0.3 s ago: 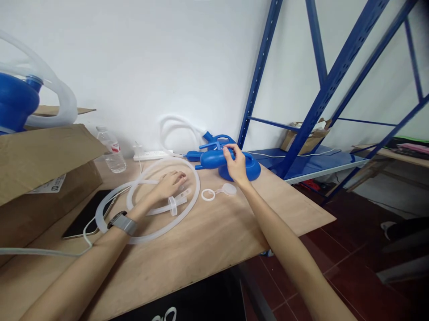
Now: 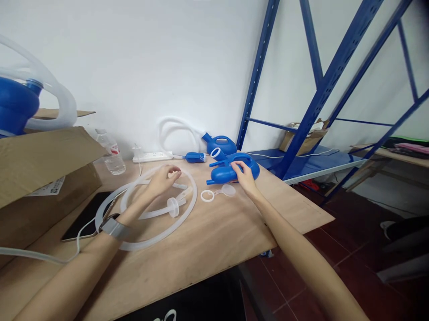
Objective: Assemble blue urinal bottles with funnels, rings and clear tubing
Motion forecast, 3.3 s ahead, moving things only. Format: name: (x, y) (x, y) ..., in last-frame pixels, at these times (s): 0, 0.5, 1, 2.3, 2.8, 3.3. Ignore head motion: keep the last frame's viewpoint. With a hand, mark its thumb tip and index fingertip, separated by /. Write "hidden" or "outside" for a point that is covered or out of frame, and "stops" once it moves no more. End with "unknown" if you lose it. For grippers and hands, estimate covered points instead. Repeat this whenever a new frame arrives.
blue funnel with handle: (224, 174) (228, 178) (208, 184) (166, 190) (160, 192) (160, 197)
white plastic ring: (207, 195) (210, 196) (180, 160) (166, 169) (165, 172) (165, 176)
left hand: (180, 171)/(180, 173) (210, 196)/(208, 197) (183, 162)/(181, 155) (183, 196)/(166, 166) (181, 196)/(162, 173) (176, 193)/(161, 176)
right hand: (231, 162)/(230, 164) (234, 163)/(238, 159) (205, 165)/(201, 156) (167, 165)/(171, 165) (171, 163)/(167, 171) (170, 165)/(169, 172)

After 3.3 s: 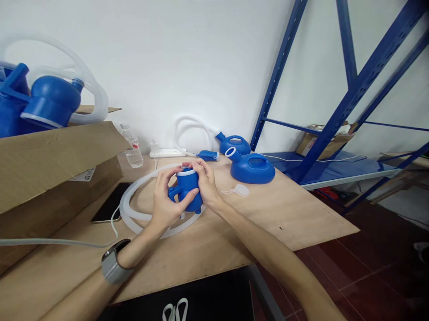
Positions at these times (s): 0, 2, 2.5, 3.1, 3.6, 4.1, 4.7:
blue funnel with handle: (189, 189) (182, 186) (185, 187) (185, 187) (185, 187) (183, 183) (190, 177)
translucent cap with strap: (241, 190) (241, 190) (241, 190) (237, 174) (185, 172) (179, 171) (171, 170)
right hand: (191, 161)/(188, 167) (186, 190)/(185, 176) (195, 180)/(191, 171) (233, 180)/(230, 171) (181, 171)/(179, 165) (185, 193)/(183, 173) (197, 172)/(188, 177)

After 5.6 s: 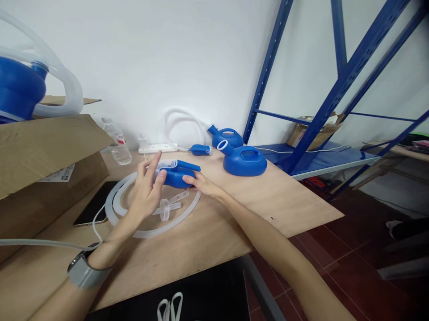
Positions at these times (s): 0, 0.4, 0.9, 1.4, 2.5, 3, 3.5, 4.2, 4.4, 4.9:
translucent cap with strap: (162, 169) (160, 175) (161, 178) hidden hidden hidden hidden hidden (162, 182) (161, 184)
left hand: (163, 170)/(162, 155) (167, 169)/(169, 173) (165, 172)/(164, 175) (170, 178)/(174, 175) (169, 173)/(169, 177) (172, 174)/(173, 177) (171, 172)/(173, 177) (170, 174)/(171, 177) (174, 175)/(175, 177) (177, 180)/(176, 178)
right hand: (179, 174)/(175, 166) (178, 180)/(174, 170) (173, 178)/(172, 164) (174, 174)/(171, 176) (176, 172)/(171, 173) (175, 173)/(173, 176) (174, 172)/(172, 171) (174, 173)/(173, 173) (177, 173)/(176, 173) (177, 174)/(177, 167)

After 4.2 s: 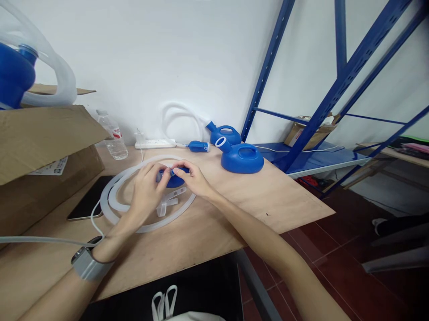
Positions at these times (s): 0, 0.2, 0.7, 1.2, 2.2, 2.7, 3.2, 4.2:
blue funnel with handle: (174, 179) (176, 177) (174, 178) (174, 179) (175, 182) (178, 175) (162, 174) (156, 165)
clear corrugated tubing: (149, 196) (149, 196) (149, 196) (149, 196) (149, 196) (149, 196) (149, 196) (154, 188)
translucent cap with strap: hidden (160, 177) (158, 178) (160, 179) (161, 177) (162, 176) (145, 174) (149, 178)
left hand: (168, 169)/(169, 173) (171, 171)/(173, 172) (175, 175)/(173, 173) (177, 175)/(175, 174) (176, 175)/(175, 180) (179, 176)/(168, 161) (156, 173)/(151, 168) (174, 201)/(174, 181)
right hand: (172, 169)/(171, 168) (174, 168)/(174, 168) (175, 169)/(175, 163) (175, 170)/(175, 164) (176, 172)/(174, 167) (179, 159)/(178, 155) (184, 178)/(181, 164) (198, 160)/(197, 145)

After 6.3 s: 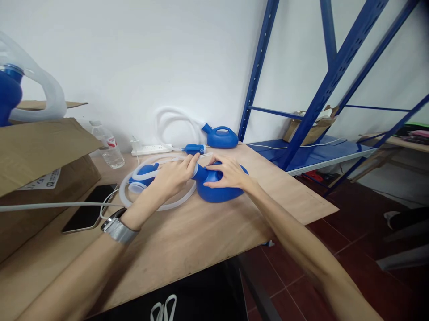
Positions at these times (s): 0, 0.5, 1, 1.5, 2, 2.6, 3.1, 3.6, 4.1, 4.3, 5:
translucent cap with strap: (137, 188) (137, 188) (137, 188) (137, 188) (137, 188) (137, 188) (137, 188) (137, 188) (137, 188) (139, 187) (145, 183)
blue urinal bottle: (221, 183) (221, 182) (222, 183) (221, 184) (221, 184) (222, 185) (223, 184) (223, 185) (224, 181) (229, 175) (215, 164)
left hand: (180, 173)/(198, 154) (192, 180)/(199, 151) (208, 158)/(207, 163) (202, 161)/(202, 168) (205, 162)/(204, 165) (207, 164)/(203, 165) (202, 162)/(200, 166) (204, 164)/(200, 168) (198, 158)/(197, 149) (184, 165)/(185, 156) (157, 179)/(150, 177)
right hand: (203, 184)/(203, 170) (204, 183)/(204, 167) (204, 173)/(204, 163) (207, 167)/(204, 169) (208, 165)/(205, 167) (208, 167)/(205, 169) (207, 169)/(205, 169) (207, 169)/(205, 167) (208, 163)/(208, 163) (214, 158)/(215, 159) (165, 174)/(168, 168)

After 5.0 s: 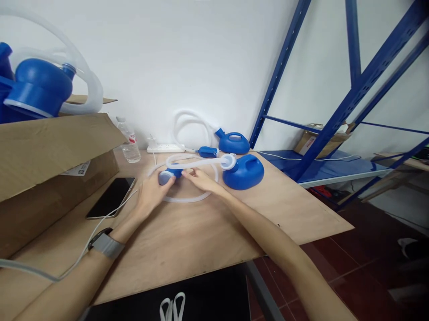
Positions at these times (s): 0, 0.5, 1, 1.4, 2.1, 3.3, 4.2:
blue funnel with handle: (173, 173) (196, 180) (213, 152) (205, 174) (202, 187) (203, 178) (201, 184)
clear corrugated tubing: (184, 178) (184, 178) (184, 187) (180, 187) (181, 191) (174, 216) (177, 219)
translucent cap with strap: (165, 178) (216, 189) (222, 169) (222, 183) (222, 188) (222, 184) (221, 188)
left hand: (174, 176)/(166, 173) (167, 182)/(158, 175) (162, 166)/(162, 170) (145, 168)/(149, 166) (156, 169)/(157, 172) (164, 180)/(172, 171) (170, 184)/(171, 175)
right hand: (182, 172)/(183, 167) (208, 193)/(194, 169) (216, 161)/(214, 144) (211, 176)/(205, 161) (204, 176)/(198, 172) (208, 176)/(204, 168) (205, 178)/(201, 172)

